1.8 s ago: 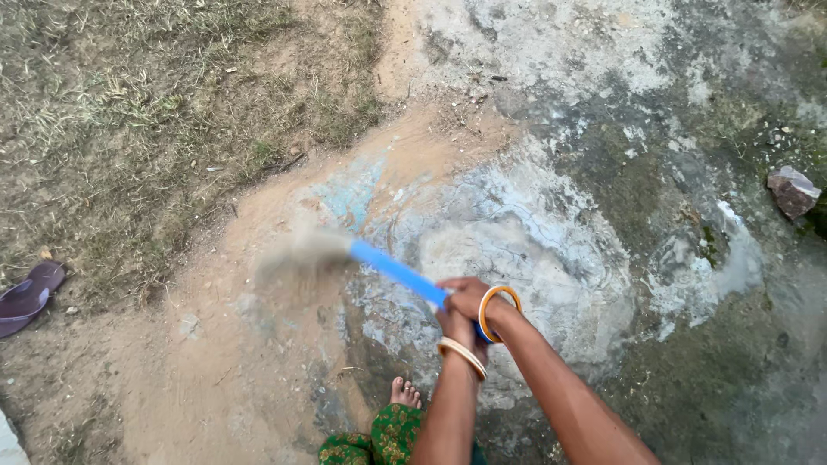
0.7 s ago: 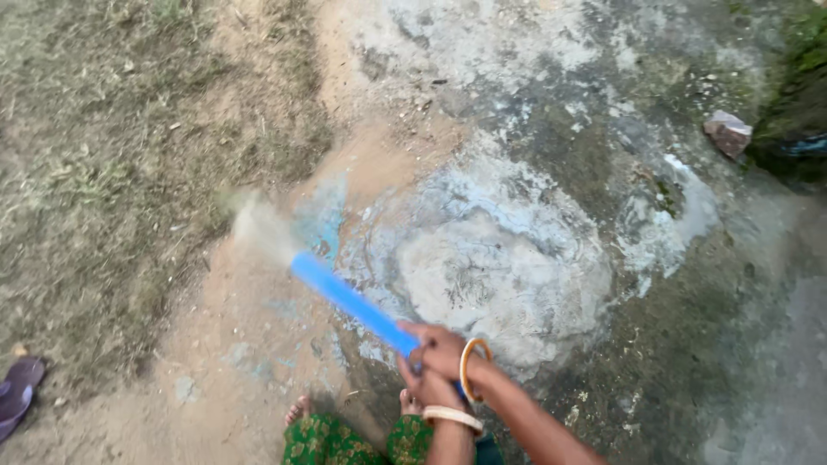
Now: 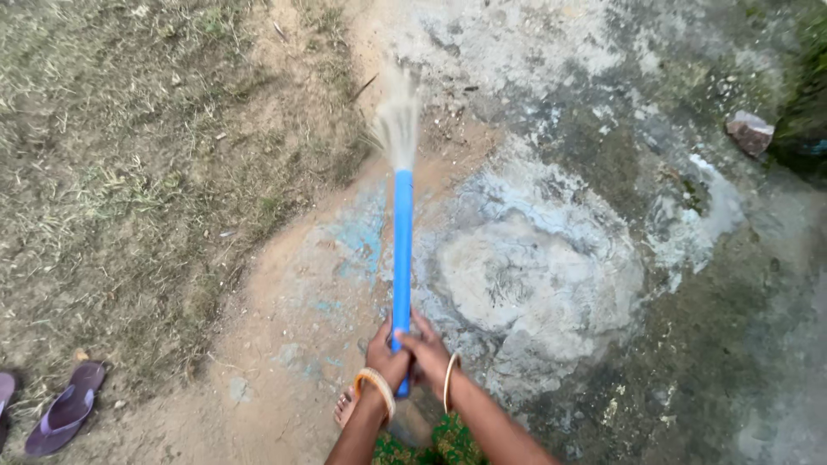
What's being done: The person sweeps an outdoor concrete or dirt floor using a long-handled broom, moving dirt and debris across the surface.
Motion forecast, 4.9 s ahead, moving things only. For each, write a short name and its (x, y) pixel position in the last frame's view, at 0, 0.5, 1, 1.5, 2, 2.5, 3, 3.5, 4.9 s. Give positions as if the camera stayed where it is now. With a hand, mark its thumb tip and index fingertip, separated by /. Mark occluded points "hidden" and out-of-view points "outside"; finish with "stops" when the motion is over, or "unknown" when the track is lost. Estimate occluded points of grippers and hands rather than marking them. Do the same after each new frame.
grass broom with blue handle: (403, 232) (372, 261) (440, 313) (373, 253) (484, 405) (396, 237) (440, 241) (455, 195) (368, 143)
left hand: (405, 345)/(395, 310) (339, 345)/(335, 318) (358, 393)/(368, 367) (352, 342)/(371, 352) (404, 420)/(416, 406) (370, 323)/(376, 325) (410, 315)/(402, 295) (414, 293)/(412, 265) (408, 246)/(388, 230)
right hand: (401, 338)/(412, 313) (334, 351)/(337, 345) (329, 373)/(367, 370) (357, 354)/(358, 340) (397, 398)/(398, 394) (363, 337)/(376, 315) (399, 316)/(405, 301) (402, 302)/(428, 277) (399, 246)/(402, 217)

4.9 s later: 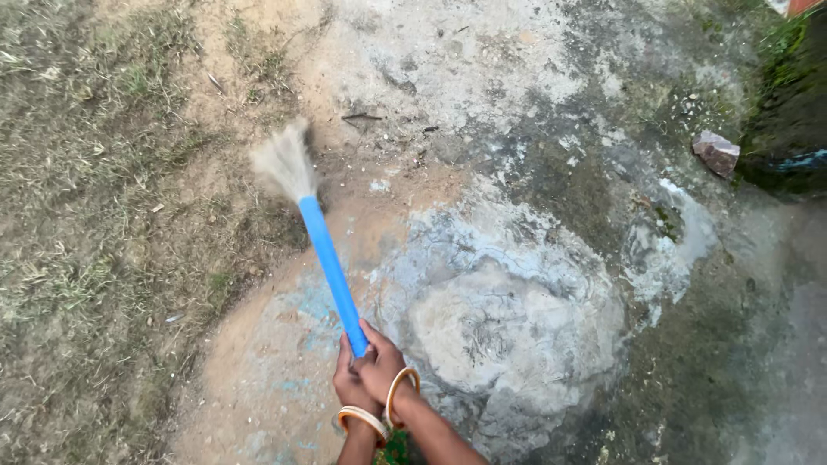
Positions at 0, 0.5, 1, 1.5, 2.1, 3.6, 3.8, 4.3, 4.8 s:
grass broom with blue handle: (320, 240) (330, 240) (388, 176) (350, 190) (395, 190) (308, 219) (313, 193) (277, 215) (328, 231)
left hand: (371, 352)/(350, 332) (373, 323)/(355, 310) (392, 289)/(374, 260) (379, 258)/(364, 246) (387, 276)/(373, 255) (346, 307)/(322, 293) (349, 302)/(325, 282) (311, 300)/(288, 287) (289, 365)/(283, 318)
right hand: (360, 358)/(363, 320) (362, 331)/(357, 305) (376, 291)/(395, 261) (365, 260)/(360, 245) (377, 272)/(383, 256) (337, 310)/(336, 285) (340, 308)/(344, 279) (300, 305)/(300, 279) (277, 367)/(312, 323)

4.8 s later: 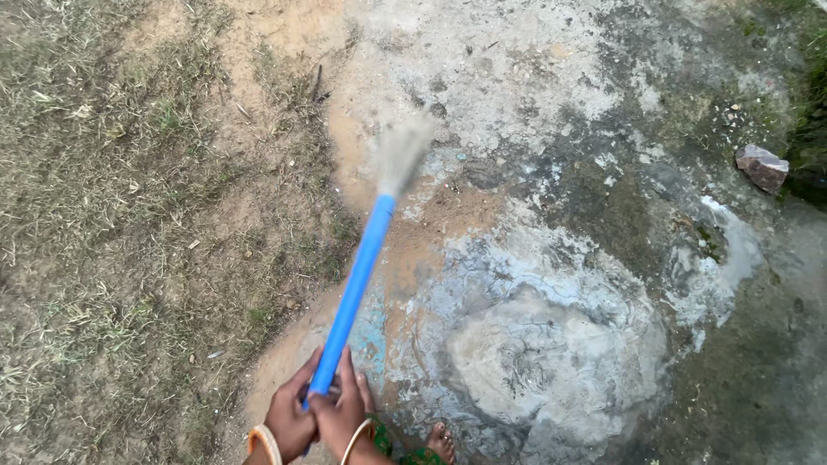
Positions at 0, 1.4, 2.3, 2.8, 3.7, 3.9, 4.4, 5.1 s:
grass broom with blue handle: (366, 256) (319, 284) (326, 293) (340, 293) (384, 348) (355, 353) (363, 316) (319, 280)
left hand: (329, 399)/(322, 349) (288, 385)/(278, 356) (286, 400)/(282, 357) (301, 401)/(303, 367) (323, 455)/(329, 418) (318, 442)/(317, 418) (325, 405)/(338, 400) (309, 391)/(315, 375)
right hand: (316, 400)/(350, 351) (214, 408)/(244, 391) (234, 396)/(278, 377) (260, 419)/(322, 379) (288, 464)/(349, 428) (278, 463)/(324, 429) (300, 443)/(344, 408) (307, 418)/(333, 383)

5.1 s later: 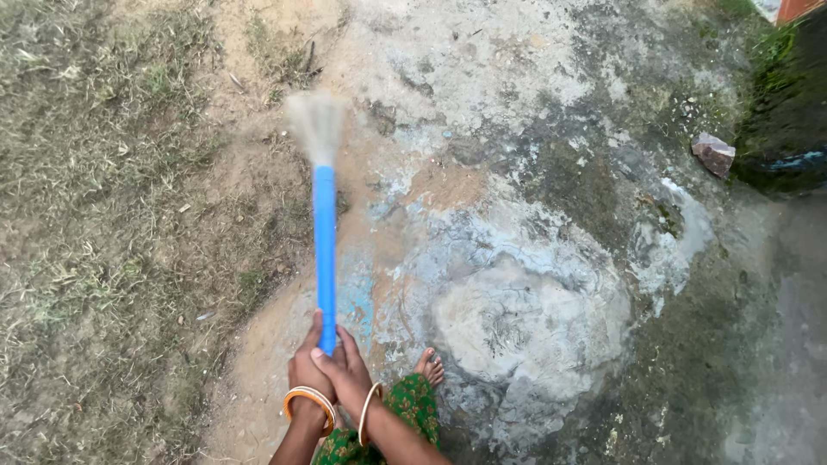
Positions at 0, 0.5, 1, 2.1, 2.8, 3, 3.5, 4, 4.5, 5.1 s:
grass broom with blue handle: (324, 226) (438, 227) (415, 214) (414, 194) (407, 199) (450, 199) (522, 220) (473, 217) (397, 192) (443, 179)
left hand: (321, 324)/(323, 316) (394, 302)/(397, 287) (392, 299)/(388, 282) (395, 277)/(414, 296) (425, 274)/(443, 295) (438, 276)/(447, 296) (492, 273)/(491, 304) (464, 311)/(456, 298) (414, 255)/(433, 272) (433, 237)/(427, 233)
right hand: (319, 350)/(338, 325) (389, 313)/(393, 294) (386, 314)/(392, 295) (405, 308)/(415, 287) (435, 305)/(434, 285) (438, 311)/(446, 289) (493, 300)/(492, 286) (460, 335)/(466, 311) (427, 277)/(423, 258) (432, 247)/(431, 234)

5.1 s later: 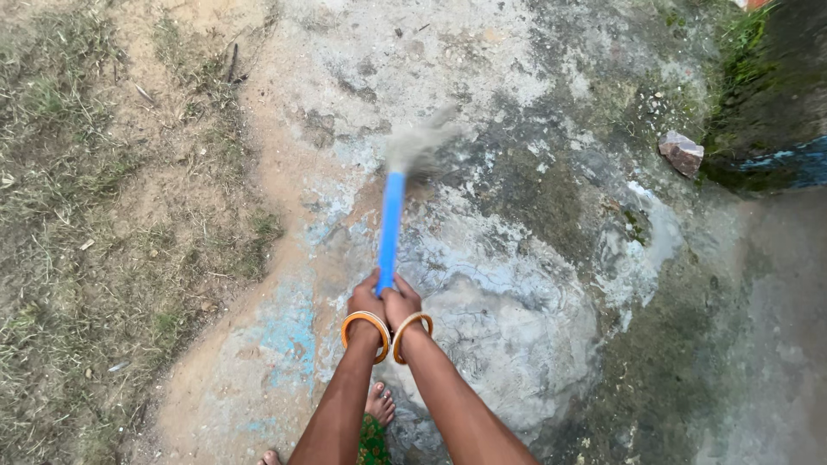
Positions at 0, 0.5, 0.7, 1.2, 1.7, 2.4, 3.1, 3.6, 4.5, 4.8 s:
grass broom with blue handle: (392, 209) (331, 161) (393, 193) (223, 229) (350, 279) (357, 302) (383, 300) (326, 280) (323, 298) (324, 270)
left hand: (383, 278)/(377, 270) (358, 271)/(333, 247) (367, 297)/(356, 270) (296, 325)/(294, 322) (315, 376)/(316, 362) (307, 404)/(323, 397) (317, 400)/(336, 397) (303, 389)/(322, 399) (296, 386)/(320, 401) (299, 379)/(320, 395)
right hand: (382, 288)/(383, 270) (327, 284)/(360, 261) (320, 307)/(371, 282) (280, 363)/(305, 319) (295, 395)/(328, 373) (304, 431)/(333, 402) (313, 428)/(347, 395) (305, 429)/(330, 387) (309, 402)/(325, 367) (307, 415)/(334, 374)

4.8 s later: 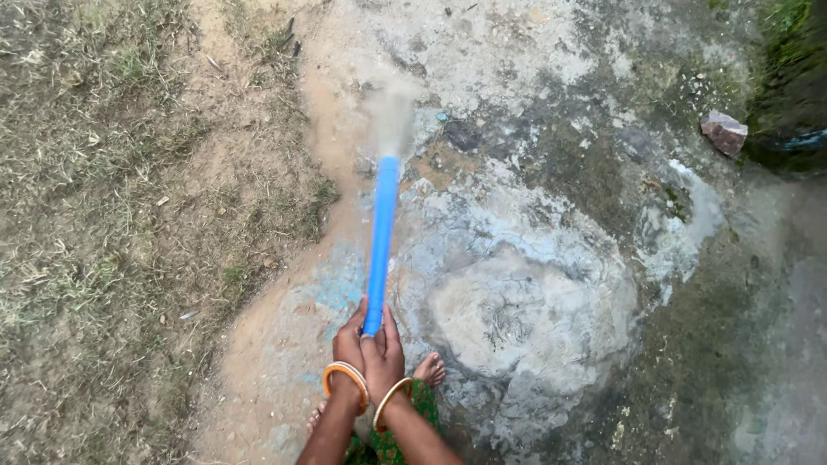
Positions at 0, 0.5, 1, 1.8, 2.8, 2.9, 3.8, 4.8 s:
grass broom with blue handle: (384, 211) (328, 245) (388, 232) (400, 239) (337, 232) (326, 222) (394, 193) (467, 150)
left hand: (361, 302)/(378, 319) (329, 327)/(348, 334) (348, 322)/(361, 336) (361, 325)/(376, 330) (353, 312)/(379, 325) (350, 311)/(376, 325) (388, 280)/(407, 299) (437, 227)/(448, 249)
right hand: (365, 337)/(386, 308) (340, 354)/(351, 325) (346, 354)/(373, 324) (365, 353)/(386, 326) (372, 335)/(373, 314) (373, 340)/(377, 315) (404, 316)/(413, 292) (440, 260)/(455, 243)

